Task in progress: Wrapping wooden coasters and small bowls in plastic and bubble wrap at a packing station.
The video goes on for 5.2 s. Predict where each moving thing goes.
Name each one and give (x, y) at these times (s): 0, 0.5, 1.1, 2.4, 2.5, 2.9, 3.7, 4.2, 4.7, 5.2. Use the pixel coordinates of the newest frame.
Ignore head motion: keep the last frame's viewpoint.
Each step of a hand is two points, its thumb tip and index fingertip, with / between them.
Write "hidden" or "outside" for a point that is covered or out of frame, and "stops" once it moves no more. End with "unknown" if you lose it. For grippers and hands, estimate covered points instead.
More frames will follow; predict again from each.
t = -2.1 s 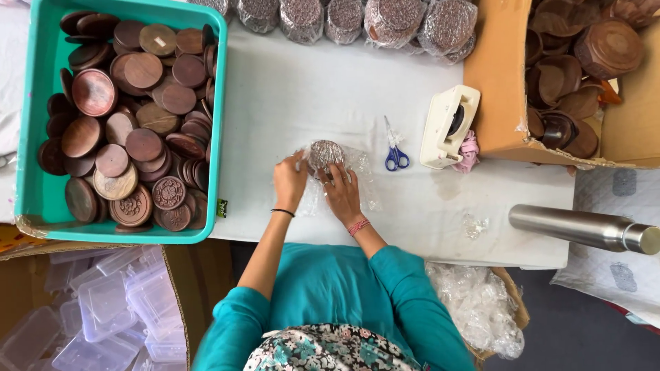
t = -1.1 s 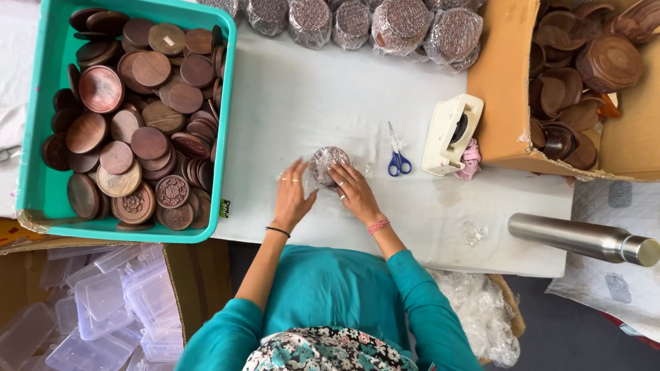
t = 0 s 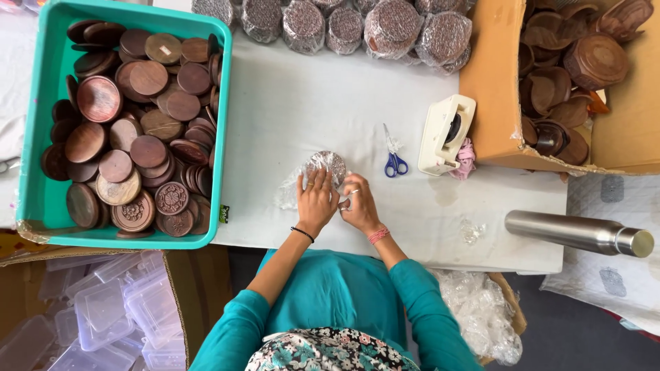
left hand: (332, 188)/(329, 172) (281, 177)/(280, 167) (311, 165)/(316, 158) (300, 173)/(304, 160) (316, 174)/(317, 162) (325, 186)/(322, 165) (287, 170)/(281, 148) (317, 168)/(320, 160) (328, 186)/(324, 165) (302, 179)/(291, 151)
right hand: (346, 199)/(343, 188) (334, 193)/(326, 178) (321, 192)/(322, 177) (319, 190)/(320, 170) (318, 188)/(321, 170) (337, 183)/(331, 158) (324, 189)/(323, 167) (324, 189)/(324, 175) (342, 186)/(336, 174) (335, 194)/(322, 169)

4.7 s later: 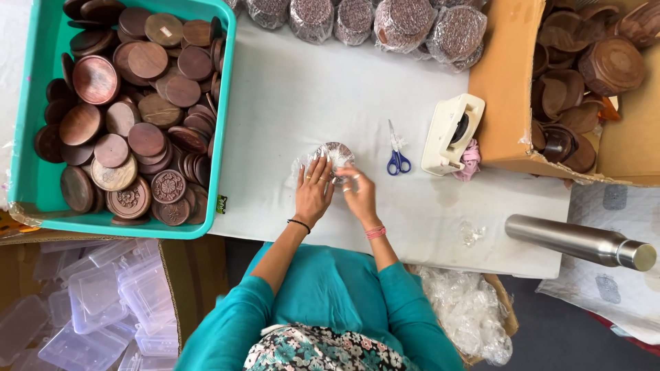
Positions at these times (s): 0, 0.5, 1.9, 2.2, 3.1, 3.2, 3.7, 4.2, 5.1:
left hand: (332, 181)/(329, 159) (306, 173)/(296, 144) (322, 178)/(321, 155) (309, 181)/(302, 152) (315, 161)/(316, 151) (311, 151)/(315, 144) (328, 172)/(305, 149) (318, 170)/(313, 164) (326, 174)/(326, 159)
right hand: (346, 182)/(341, 169) (338, 190)/(327, 164) (343, 187)/(331, 155) (342, 184)/(330, 157) (330, 187)/(337, 158) (331, 186)/(337, 160) (330, 185)/(337, 160) (331, 186)/(338, 162) (346, 180)/(341, 155)

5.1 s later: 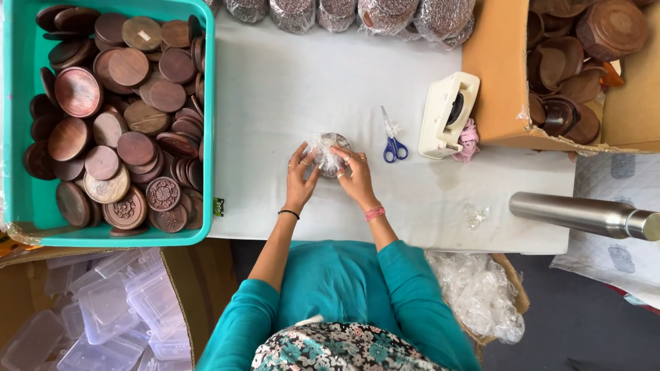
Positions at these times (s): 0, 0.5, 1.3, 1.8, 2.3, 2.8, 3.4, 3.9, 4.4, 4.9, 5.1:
bubble-wrapped wooden coaster set: (331, 155) (329, 152) (329, 154) (328, 155) (329, 157) (331, 154) (331, 154) (330, 161) (330, 164) (326, 174) (326, 166)
left hand: (318, 168)/(317, 152) (319, 163)/(316, 158) (327, 160)/(319, 154) (325, 164)/(318, 153) (328, 160)/(320, 155) (325, 163)/(321, 156) (326, 158)/(321, 155) (324, 162)/(311, 146) (309, 149)/(309, 150) (323, 170)/(325, 170) (323, 167)/(326, 164)
right hand: (339, 172)/(331, 148) (328, 156)/(328, 149) (350, 150)/(335, 141) (327, 158)/(308, 133) (325, 140)/(313, 139) (330, 162)/(324, 148) (329, 158)/(322, 149) (330, 181)/(326, 159) (336, 189)/(329, 168) (342, 195)/(324, 182) (343, 192)/(330, 182)

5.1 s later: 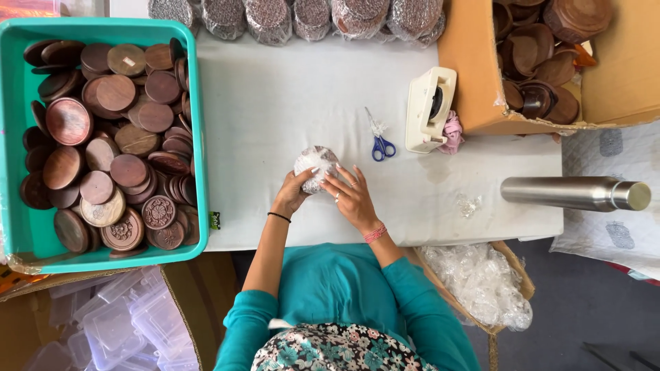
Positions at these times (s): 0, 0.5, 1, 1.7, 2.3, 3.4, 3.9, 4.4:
piece of clear tape: hidden hidden hidden (434, 150) (416, 169) (324, 168) (328, 171) hidden
left hand: (314, 169)/(317, 166) (322, 163)/(305, 156) (322, 165)/(307, 157) (319, 165)/(305, 157) (320, 165)/(303, 157) (323, 168)/(306, 156) (318, 166)/(308, 160) (317, 164)/(308, 161)
right hand: (335, 191)/(321, 182) (430, 154)/(439, 143) (442, 126)/(439, 129) (434, 150)/(435, 154) (420, 167)/(420, 167) (328, 169)/(331, 171) (325, 170)/(342, 163) (333, 182)/(342, 177)

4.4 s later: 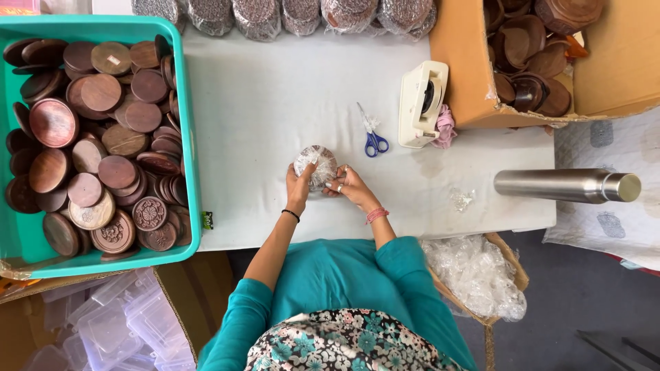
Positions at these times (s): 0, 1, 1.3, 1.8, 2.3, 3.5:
bubble-wrapped wooden coaster set: (316, 168) (337, 180) (324, 184) (333, 184) (293, 82) outside
left hand: (312, 163)/(304, 161) (309, 158)/(306, 150) (317, 161)/(322, 155) (320, 174)/(319, 172) (281, 108)/(286, 113) outside
right hand: (329, 181)/(338, 176) (365, 167)/(354, 154) (357, 166)/(341, 150) (350, 175)/(344, 156) (363, 160)/(355, 164) (358, 144)/(351, 154)

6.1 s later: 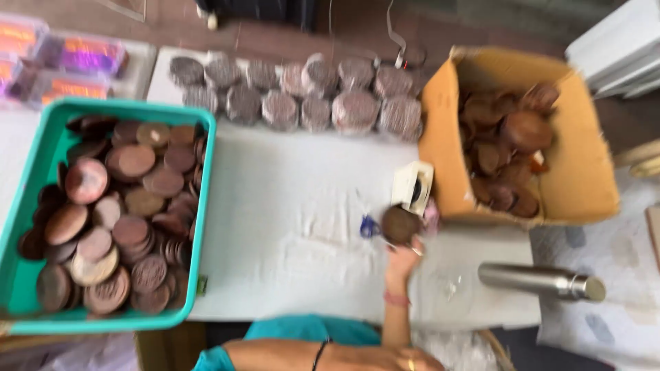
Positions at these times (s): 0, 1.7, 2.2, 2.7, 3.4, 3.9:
dark wooden coaster holder: (400, 225) (338, 237) (347, 242) (320, 245) (287, 242) (310, 253)
pink cloth: (431, 215) (431, 215) (431, 215) (431, 215) (429, 216) (322, 264)
right hand: (415, 238)/(412, 227) (359, 238)/(351, 237) (365, 242)/(352, 242) (338, 246)/(327, 246) (425, 230)/(429, 225) (321, 264)/(322, 240)

